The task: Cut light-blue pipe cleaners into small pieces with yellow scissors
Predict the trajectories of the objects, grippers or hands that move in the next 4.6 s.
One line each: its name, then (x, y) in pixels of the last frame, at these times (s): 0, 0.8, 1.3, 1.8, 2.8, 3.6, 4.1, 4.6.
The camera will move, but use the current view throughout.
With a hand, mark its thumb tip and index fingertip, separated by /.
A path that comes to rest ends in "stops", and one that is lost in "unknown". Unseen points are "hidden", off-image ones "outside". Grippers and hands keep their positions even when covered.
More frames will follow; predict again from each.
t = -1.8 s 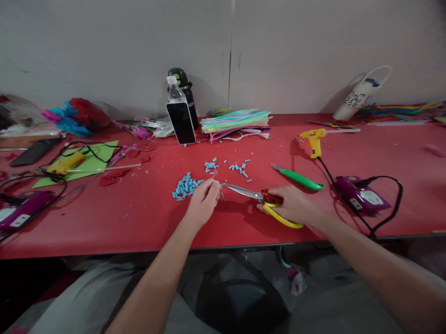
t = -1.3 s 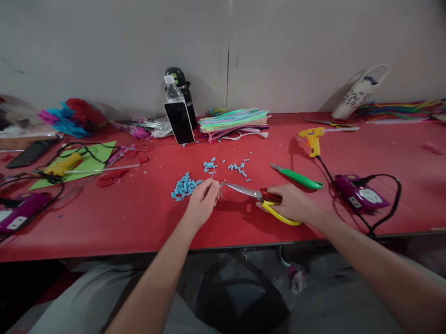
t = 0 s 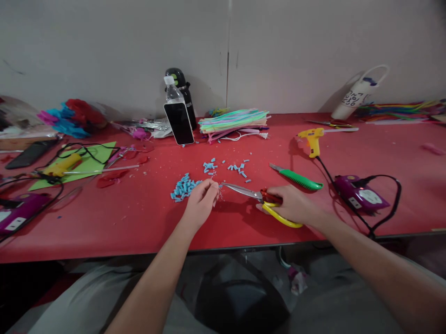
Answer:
yellow and red handled scissors: (261, 196) (261, 196) (261, 196) (260, 195) (264, 189) (271, 182) stops
left hand: (217, 185)/(216, 197) (217, 184)/(216, 197) (217, 185)/(217, 197) (217, 184)/(216, 197) (203, 179)/(195, 191) (228, 168)/(232, 166) (232, 168)/(230, 168) (230, 168)/(230, 171)
right hand: (261, 207)/(276, 206) (261, 206)/(276, 207) (261, 206)/(275, 206) (261, 204)/(273, 207) (266, 196)/(277, 201) (274, 187)/(282, 193) stops

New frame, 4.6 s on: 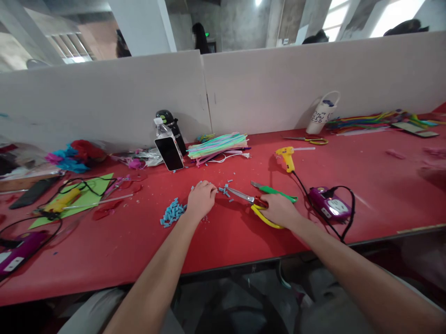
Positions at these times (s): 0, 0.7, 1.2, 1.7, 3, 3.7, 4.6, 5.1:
yellow and red handled scissors: (254, 200) (246, 215) (244, 218) stops
left hand: (216, 190)/(216, 193) (197, 209)/(196, 219) (196, 210)/(198, 218) (197, 210)/(197, 224) unknown
right hand: (256, 206)/(264, 209) (246, 224)/(257, 223) (243, 228)/(257, 226) (239, 230)/(254, 227) stops

